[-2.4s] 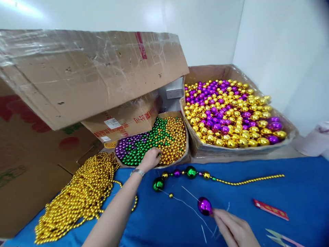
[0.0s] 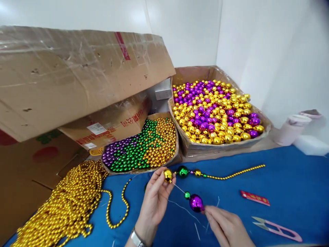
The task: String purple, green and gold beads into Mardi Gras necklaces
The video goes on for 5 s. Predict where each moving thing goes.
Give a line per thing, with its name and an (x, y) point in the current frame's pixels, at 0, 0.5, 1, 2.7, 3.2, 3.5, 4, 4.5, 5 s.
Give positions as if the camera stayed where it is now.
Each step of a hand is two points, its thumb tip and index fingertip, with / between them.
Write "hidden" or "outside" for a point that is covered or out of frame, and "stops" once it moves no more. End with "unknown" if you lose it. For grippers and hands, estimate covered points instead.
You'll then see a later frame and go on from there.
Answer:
long beading needle: (182, 191) (185, 193) hidden hidden hidden hidden (165, 184) (165, 186) hidden
large purple bead: (196, 203) (192, 199) (194, 199) hidden hidden hidden (187, 204) (186, 204) (190, 202)
small green bead: (187, 196) (183, 191) (185, 193) hidden hidden hidden (180, 198) (179, 198) (185, 197)
large gold bead: (168, 176) (174, 183) (176, 186) hidden hidden hidden (171, 189) (170, 190) (177, 191)
small purple bead: hidden hidden hidden hidden hidden hidden (155, 175) (157, 177) (169, 185)
left hand: (164, 173)/(164, 168) (172, 183)/(171, 175) (177, 190)/(173, 180) (115, 153)/(113, 152) (117, 159)/(115, 156) (121, 155)/(121, 153) (154, 175)/(157, 171) (157, 178)/(157, 175) (169, 183)/(170, 182)
right hand: (210, 217)/(205, 223) (205, 212)/(198, 212) (208, 212)/(200, 206) unknown

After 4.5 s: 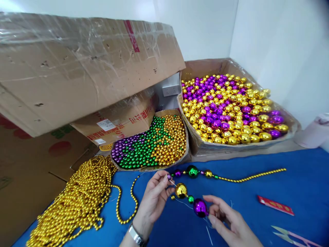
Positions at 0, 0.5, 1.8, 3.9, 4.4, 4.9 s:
long beading needle: (175, 185) hidden (205, 176) (195, 190) (181, 214) (179, 220)
partly strung bead necklace: (208, 174) (208, 174) (194, 174) stops
large purple bead: (200, 208) (203, 204) (183, 201) (145, 199) stops
small green bead: (191, 200) (196, 198) hidden (150, 210) stops
large gold bead: (181, 191) (188, 191) (207, 202) (159, 209) stops
small purple bead: (169, 177) (181, 186) (215, 201) (168, 209) stops
left hand: (168, 177)/(167, 174) (181, 183)/(181, 182) (214, 208)/(200, 179) unknown
right hand: (210, 213)/(203, 199) (211, 208)/(206, 197) (227, 192)/(219, 190) (208, 218)/(202, 217) (201, 239)/(192, 236) (203, 242)/(194, 243)

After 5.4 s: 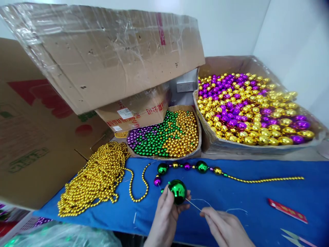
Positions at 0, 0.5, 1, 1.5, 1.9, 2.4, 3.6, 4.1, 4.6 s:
long beading needle: (193, 205) (196, 202) (192, 174) (196, 175) (194, 174) (192, 178) hidden (221, 162) (202, 175)
jumbo green bead: (177, 192) (181, 190) (204, 187) (207, 186) (206, 186) (204, 189) stops
small gold bead: hidden hidden hidden hidden (179, 163) (182, 168) hidden hidden (214, 198)
large purple bead: hidden hidden hidden hidden hidden hidden hidden (212, 130) (186, 155)
left hand: (170, 188)/(179, 185) (173, 188)/(185, 184) (171, 146)/(169, 144) (175, 144)/(174, 143) (179, 162)/(181, 158) (182, 166)/(185, 162) (243, 123)/(254, 117) (216, 130)/(216, 125) (182, 150)/(191, 152)
right hand: (208, 218)/(202, 221) (208, 215)/(202, 216) (216, 202)/(214, 207) (220, 201)/(218, 208) (220, 200)/(214, 206) (221, 203)/(216, 209) unknown

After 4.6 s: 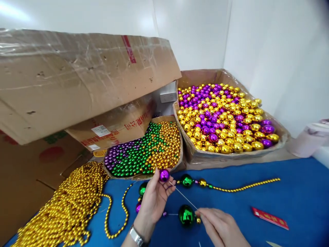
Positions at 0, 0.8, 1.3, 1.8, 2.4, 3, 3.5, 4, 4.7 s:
long beading needle: (184, 196) (186, 202) (183, 197) (180, 192) (182, 191) (183, 182) (187, 181) (191, 181) (179, 190)
large purple bead: (164, 176) (171, 188) (182, 197) (191, 204) (192, 204) (198, 199) (202, 200) (206, 200) (194, 205)
small green bead: hidden hidden hidden hidden (166, 177) (189, 188) (193, 188) (197, 188) (185, 196)
large gold bead: hidden hidden hidden hidden hidden hidden hidden (174, 163) (166, 177)
left hand: (160, 171)/(169, 172) (172, 186)/(175, 179) (151, 171)/(152, 167) (150, 162)/(150, 160) (164, 175)/(168, 175) (176, 159)/(180, 154) (203, 134)/(206, 134) (168, 158)/(176, 155) (162, 173)/(170, 172)

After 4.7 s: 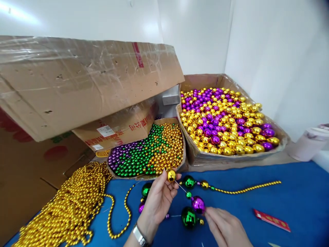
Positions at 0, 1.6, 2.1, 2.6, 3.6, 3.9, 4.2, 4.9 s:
long beading needle: (183, 189) hidden hidden hidden (176, 185) hidden hidden hidden
jumbo green bead: (189, 218) (189, 218) (189, 218) (189, 218) (189, 218) (189, 218) (189, 218) (181, 210)
large purple bead: (198, 204) (199, 208) hidden hidden (202, 208) (211, 211) (168, 213) (168, 213)
small green bead: (189, 195) (192, 198) hidden hidden (192, 198) (205, 205) hidden hidden
large gold bead: (171, 176) (183, 192) hidden hidden (184, 191) (198, 200) (211, 214) (216, 224)
small purple bead: hidden hidden hidden (145, 163) (170, 178) (191, 194) (202, 204) (223, 223)
left hand: (167, 172)/(175, 171) (185, 192)/(186, 180) (126, 156)/(125, 154) (143, 162)/(146, 159) (168, 176)/(172, 174) (192, 195)/(192, 193) (207, 196)/(210, 200) (210, 230)/(209, 209)
right hand: (207, 217)/(203, 221) (209, 211)/(202, 195) unknown

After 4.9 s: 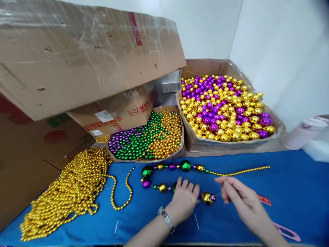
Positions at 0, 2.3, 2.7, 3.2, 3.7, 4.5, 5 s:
long beading needle: hidden hidden (172, 200) (173, 203) (174, 203) (175, 186) (182, 177)
jumbo green bead: (176, 187) (148, 197) stops
large gold bead: (207, 198) (179, 187) stops
small purple bead: (213, 198) (188, 193) (188, 193) (188, 193) (188, 193) hidden hidden
jumbo green bead: hidden (51, 232) (148, 187) (147, 191) (150, 193) (187, 196) (192, 187)
left hand: (201, 203)/(201, 187) (42, 237)/(41, 230) (142, 186)/(146, 178) (140, 185)/(155, 180) (142, 187)/(157, 184) (158, 157)/(159, 152) (169, 146)/(170, 143)
right hand: (225, 184)/(217, 180) (196, 210)/(188, 203) (192, 220)/(183, 214) (195, 217)/(184, 214) (198, 216)/(187, 210) (199, 207)/(194, 212) (204, 199)/(200, 204)

